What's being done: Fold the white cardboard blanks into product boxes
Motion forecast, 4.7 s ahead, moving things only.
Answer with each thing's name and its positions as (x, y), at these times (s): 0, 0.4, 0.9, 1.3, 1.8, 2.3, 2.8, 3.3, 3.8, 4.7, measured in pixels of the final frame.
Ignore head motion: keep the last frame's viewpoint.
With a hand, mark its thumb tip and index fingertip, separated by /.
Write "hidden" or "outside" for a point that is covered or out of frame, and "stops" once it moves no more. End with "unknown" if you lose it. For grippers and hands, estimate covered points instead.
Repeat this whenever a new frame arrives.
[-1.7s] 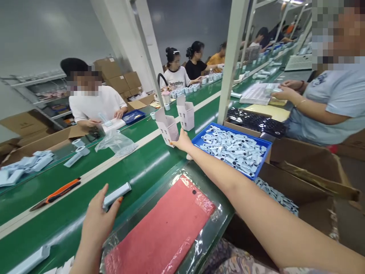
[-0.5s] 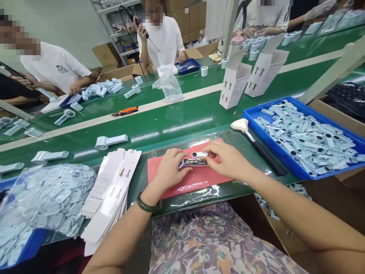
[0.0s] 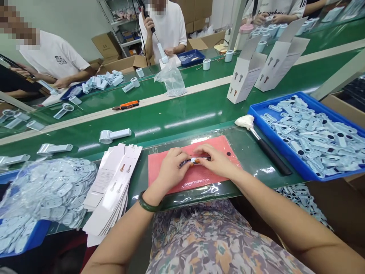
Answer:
light blue handheld fan body: (191, 161) (196, 168) (198, 169) (202, 168) (194, 103) stops
light blue handheld fan body: (115, 135) (115, 135) (115, 135) (115, 135) (115, 135) (132, 127) (196, 159) (186, 164) (195, 169) (185, 134)
small light blue cover with black dot: (196, 160) (199, 166) (200, 168) (204, 167) (197, 107) stops
small light blue cover with black dot: hidden hidden hidden hidden hidden hidden (222, 157) (193, 162) (199, 168) (189, 137)
left hand: (190, 162)/(192, 162) (190, 171)/(194, 168) (189, 170)/(194, 167) (188, 171)/(193, 166) (183, 103)/(188, 105) (133, 129)/(129, 128) (186, 165)/(186, 156) (193, 168)/(191, 161) (192, 173)/(194, 171) (175, 131)/(180, 132)
right hand: (196, 159)/(192, 154) (197, 169)/(189, 163) (197, 170)/(187, 162) (196, 170)/(190, 159) (280, 123)/(280, 127) (271, 123)/(265, 118) (227, 165)/(215, 156) (196, 163)/(195, 162) (197, 172)/(192, 160) (238, 141)/(232, 132)

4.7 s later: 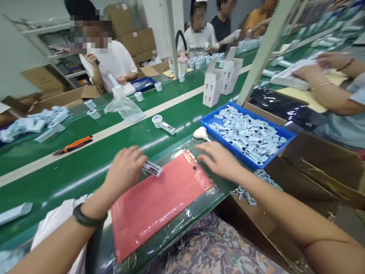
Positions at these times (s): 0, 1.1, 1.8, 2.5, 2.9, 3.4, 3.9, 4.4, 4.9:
light blue handheld fan body: (147, 166) (154, 135) stops
light blue handheld fan body: (11, 215) hidden (148, 200) (164, 201) (165, 205) (149, 167) (143, 140) stops
small light blue cover with black dot: (152, 168) (157, 138) stops
small light blue cover with black dot: hidden (179, 173) (159, 191) (173, 192) (170, 201) (155, 168) (147, 143) stops
white cardboard box blank: hidden hidden hidden hidden hidden hidden hidden (72, 251) outside
right hand: (200, 157)/(193, 149) (182, 177)/(174, 176) (168, 186)/(171, 190) (172, 195)/(167, 190) (172, 203)/(163, 196) (174, 188)/(168, 173) (177, 186)/(172, 180) (95, 207)/(98, 199) (110, 271)/(122, 252)

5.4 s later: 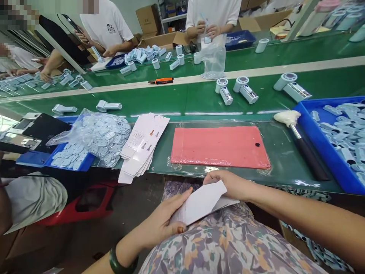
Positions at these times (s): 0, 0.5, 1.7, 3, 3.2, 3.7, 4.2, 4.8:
white cardboard box blank: (202, 202) (192, 169) hidden hidden hidden hidden (219, 90) (233, 66)
left hand: (185, 231)/(190, 187) (184, 195)/(172, 155) (208, 215)/(170, 182) (200, 168)/(186, 114) (156, 124)/(172, 99) (190, 137)/(187, 101) (188, 113)/(194, 113) (161, 145)/(151, 132)
right hand: (206, 190)/(203, 186) (212, 176)/(198, 166) (194, 212)/(194, 123) (208, 166)/(205, 116) (205, 167)/(204, 115) (207, 143)/(207, 101) (209, 114)/(219, 104) (224, 91)/(249, 73)

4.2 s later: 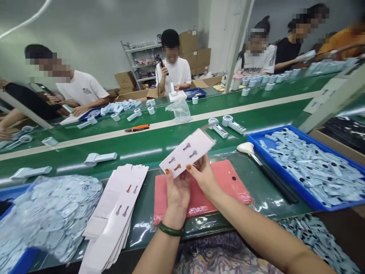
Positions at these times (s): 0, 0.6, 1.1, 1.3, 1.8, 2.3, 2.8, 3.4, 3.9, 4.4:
white cardboard box blank: (187, 155) (196, 123) (204, 124) stops
white cardboard box blank: hidden (118, 202) (118, 203) (119, 234) outside (167, 249) (165, 248) (162, 266) hidden hidden
left hand: (167, 164)/(173, 161) (142, 205)/(131, 191) (129, 217)/(116, 199) (118, 219)/(108, 199) outside/(171, 237) outside/(146, 213) (171, 254)/(144, 206) (166, 252)/(159, 221) (125, 265)/(132, 239) (169, 216)/(161, 200)
right hand: (186, 165)/(194, 149) (196, 135)/(210, 121) (144, 173)/(148, 174) (154, 191)/(157, 187) (199, 257)/(193, 241) (191, 208)/(183, 195) (177, 209)/(169, 187) (168, 215)/(155, 203) (173, 253)/(156, 204) (185, 225)/(170, 203)

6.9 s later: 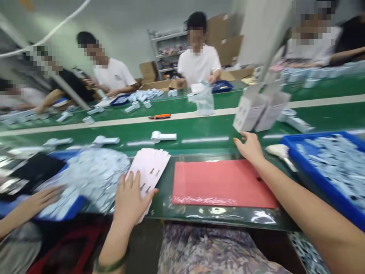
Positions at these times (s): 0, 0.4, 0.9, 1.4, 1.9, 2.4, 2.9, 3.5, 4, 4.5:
white cardboard box blank: (147, 174) (140, 183) (169, 225) (205, 265) hidden hidden hidden hidden hidden (204, 224)
left hand: (156, 190)/(144, 175) (146, 198)/(150, 184) (160, 230)/(164, 208) (193, 256)/(187, 213) (182, 248)/(169, 199) (190, 221)/(164, 190) (196, 219)/(171, 189) (204, 242)/(189, 220) (197, 209)/(187, 187) (205, 198)/(199, 184)
right hand: (231, 140)/(235, 134) (176, 161)/(176, 161) (197, 203)/(186, 196) (208, 252)/(196, 243) (217, 239)/(206, 205) (194, 202)/(190, 172) (198, 199)/(190, 173) (224, 247)/(202, 196) (212, 223)/(212, 184) (214, 212)/(209, 179)

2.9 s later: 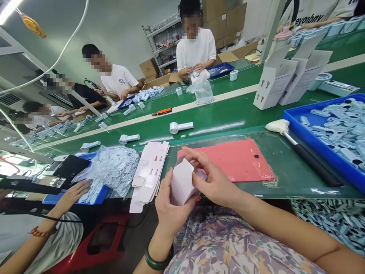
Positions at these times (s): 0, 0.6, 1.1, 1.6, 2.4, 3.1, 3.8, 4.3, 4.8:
white cardboard box blank: (185, 183) hidden (156, 204) (174, 184) (174, 183) (167, 173) (204, 125) (286, 65) (299, 69)
left hand: (194, 194)/(169, 170) (189, 203)/(171, 184) (182, 179)/(176, 164) (195, 174)/(190, 162) (198, 172)/(192, 151) (158, 159)/(174, 133) (177, 130)/(186, 125) (211, 150)/(209, 145) unknown
right hand: (190, 175)/(181, 154) (193, 198)/(180, 165) (200, 191)/(189, 157) (207, 186)/(194, 156) (202, 191)/(200, 155) (206, 195)/(198, 141) (207, 158)/(208, 144) (268, 85)/(295, 67) (297, 90)/(310, 84)

